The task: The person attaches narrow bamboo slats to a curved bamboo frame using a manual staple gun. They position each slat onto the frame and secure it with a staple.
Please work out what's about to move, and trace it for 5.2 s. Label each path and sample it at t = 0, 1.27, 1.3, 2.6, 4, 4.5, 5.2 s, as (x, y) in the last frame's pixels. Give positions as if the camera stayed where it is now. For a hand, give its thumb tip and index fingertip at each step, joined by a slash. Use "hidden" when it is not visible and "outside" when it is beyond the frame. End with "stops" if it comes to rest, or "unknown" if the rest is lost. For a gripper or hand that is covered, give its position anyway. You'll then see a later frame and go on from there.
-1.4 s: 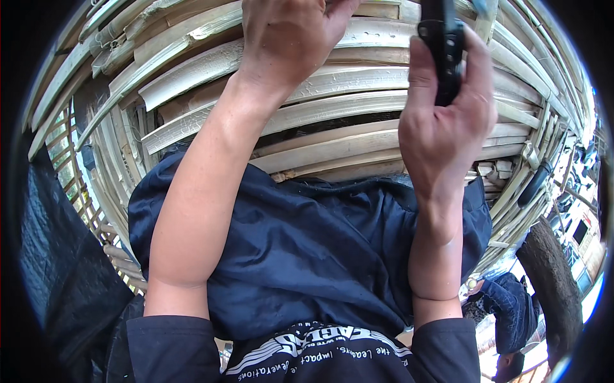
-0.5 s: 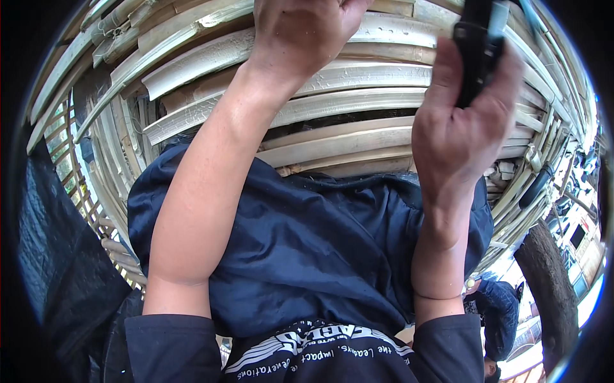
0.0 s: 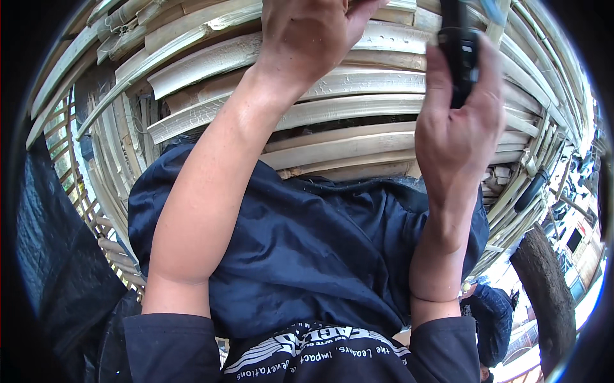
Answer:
black multitool claw hammer: (459, 48) (506, 66) (537, 81) (440, 50) (533, 62) (489, 55) (510, 59)
left hand: outside outside outside outside/(372, 3) outside outside (356, 3)/outside
right hand: (464, 53)/(479, 46) (456, 41)/(468, 45) (461, 42)/(472, 48) (419, 50)/(440, 53) (469, 39)/(477, 47) (428, 37)/(450, 41) (481, 44)/(480, 49)

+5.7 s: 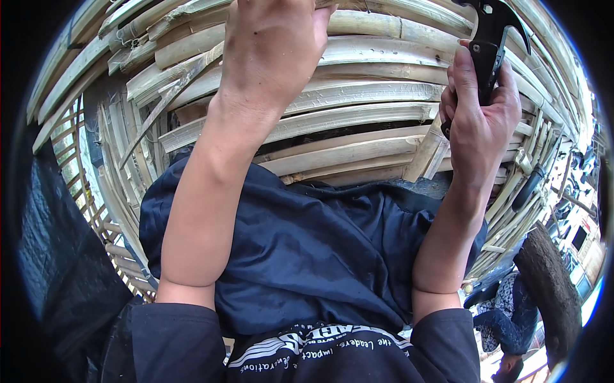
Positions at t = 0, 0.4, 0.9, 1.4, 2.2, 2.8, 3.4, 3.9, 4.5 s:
black multitool claw hammer: (484, 57) (474, 54) (462, 51) (455, 50) (460, 42) (500, 225) (469, 303) (476, 261) (458, 321)
narrow curved bamboo slat: (217, 53) (229, 52) (235, 62) (235, 67) (236, 23) (259, 164) (117, 316) (132, 355) outside
left hand: outside (333, 7)/outside (327, 8)/(336, 3) (327, 7)/(334, 1) outside (471, 144)/(442, 80) outside/(282, 382) outside outside
right hand: (455, 50)/(458, 59) (444, 49)/(448, 50) (432, 50)/(438, 50) (424, 49)/(431, 49) (435, 40)/(437, 46) (493, 222)/(485, 225) (470, 301)/(459, 296) (485, 254)/(468, 252) (457, 326)/(442, 318)

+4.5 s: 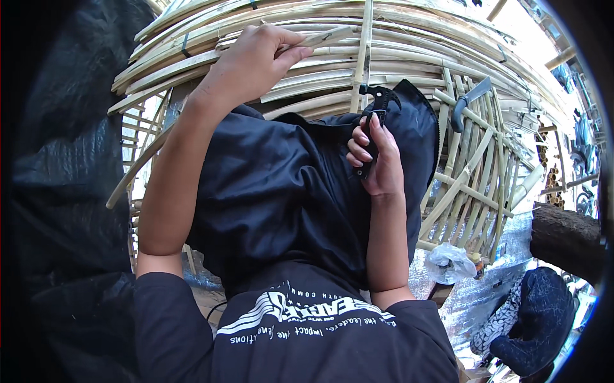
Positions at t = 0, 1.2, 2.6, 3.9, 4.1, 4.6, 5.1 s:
black multitool claw hammer: (375, 117) (380, 124) (377, 110) (357, 54) (362, 58) stops
narrow curved bamboo slat: (213, 91) (220, 78) (258, 76) (263, 84) (263, 80) (266, 72) (266, 71)
left hand: (305, 46)/(296, 38) (298, 49)/(301, 34) (306, 56)/(297, 61) (309, 75)/(312, 63) (309, 75)/(314, 62) (316, 69)/(323, 57) (315, 69)/(319, 59)
right hand: (375, 118)/(367, 126) (371, 121)/(369, 129) (378, 111)/(371, 113) (346, 54)/(350, 59) (350, 58)/(354, 64) (353, 55)/(356, 63) (349, 59)/(352, 65)

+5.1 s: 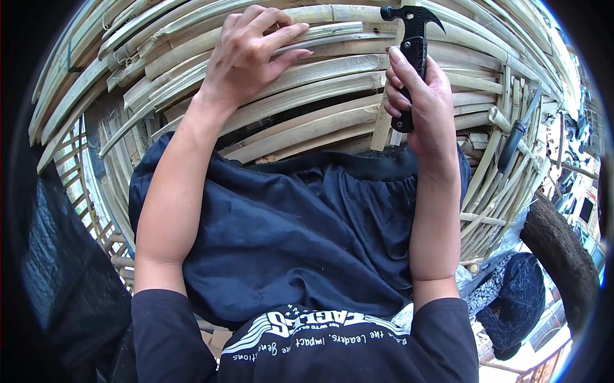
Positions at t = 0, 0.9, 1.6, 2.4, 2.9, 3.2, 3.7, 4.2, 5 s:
black multitool claw hammer: (413, 54) (392, 55) (402, 59) (440, 77) (440, 85) (393, 62) (378, 63) (374, 66) (404, 72)
narrow curved bamboo slat: (197, 75) (209, 69) (214, 68) (214, 66) (212, 65) (213, 68) stops
left hand: (301, 49)/(310, 27) (326, 33)/(319, 32) stops
right hand: (392, 51)/(390, 57) (369, 64)/(378, 50) (378, 67)/(397, 49) (380, 72)/(401, 60) (379, 72)/(401, 65) (370, 68)/(393, 63) (370, 68)/(395, 62) (370, 73)/(395, 63) (367, 77)/(388, 70)

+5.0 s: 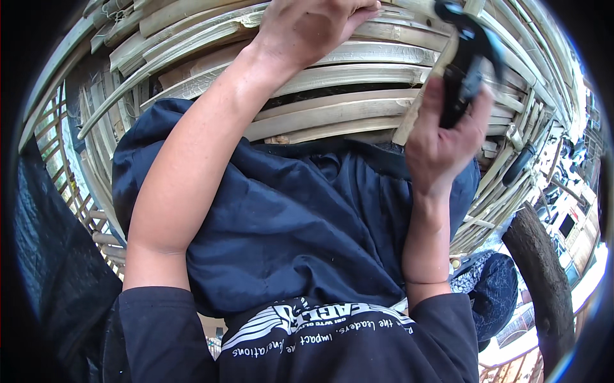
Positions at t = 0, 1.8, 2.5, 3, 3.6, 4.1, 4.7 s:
black multitool claw hammer: (460, 81) (470, 82) (431, 61) (428, 71) (467, 79) (462, 77) (452, 72)
narrow curved bamboo slat: (225, 25) (229, 13) (228, 22) (227, 26) (233, 23) (238, 20) (242, 18)
right hand: (420, 73)/(442, 71) (428, 71)/(442, 69) (424, 68)/(445, 68) (423, 69)/(438, 76) (439, 66)/(445, 76) (431, 64)/(437, 70) (420, 63)/(428, 70)

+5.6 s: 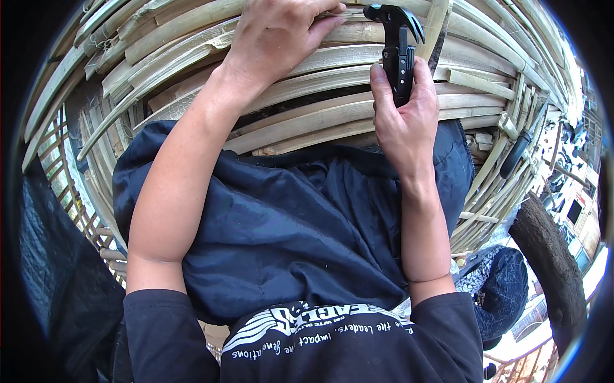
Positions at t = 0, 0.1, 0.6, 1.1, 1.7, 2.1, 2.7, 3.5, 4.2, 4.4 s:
black multitool claw hammer: (398, 62) (399, 62) (393, 60) (398, 61) (395, 61) (411, 60) (398, 61) (408, 61) (400, 62) (469, 98)
right hand: (374, 68)/(387, 67) (374, 68)/(387, 64) (371, 66)/(386, 64) (375, 65)/(388, 66) (374, 66)/(389, 64) (383, 62)/(393, 66) (376, 62)/(387, 66) (377, 71)/(392, 57) (380, 73)/(401, 58) (406, 81)/(424, 70)

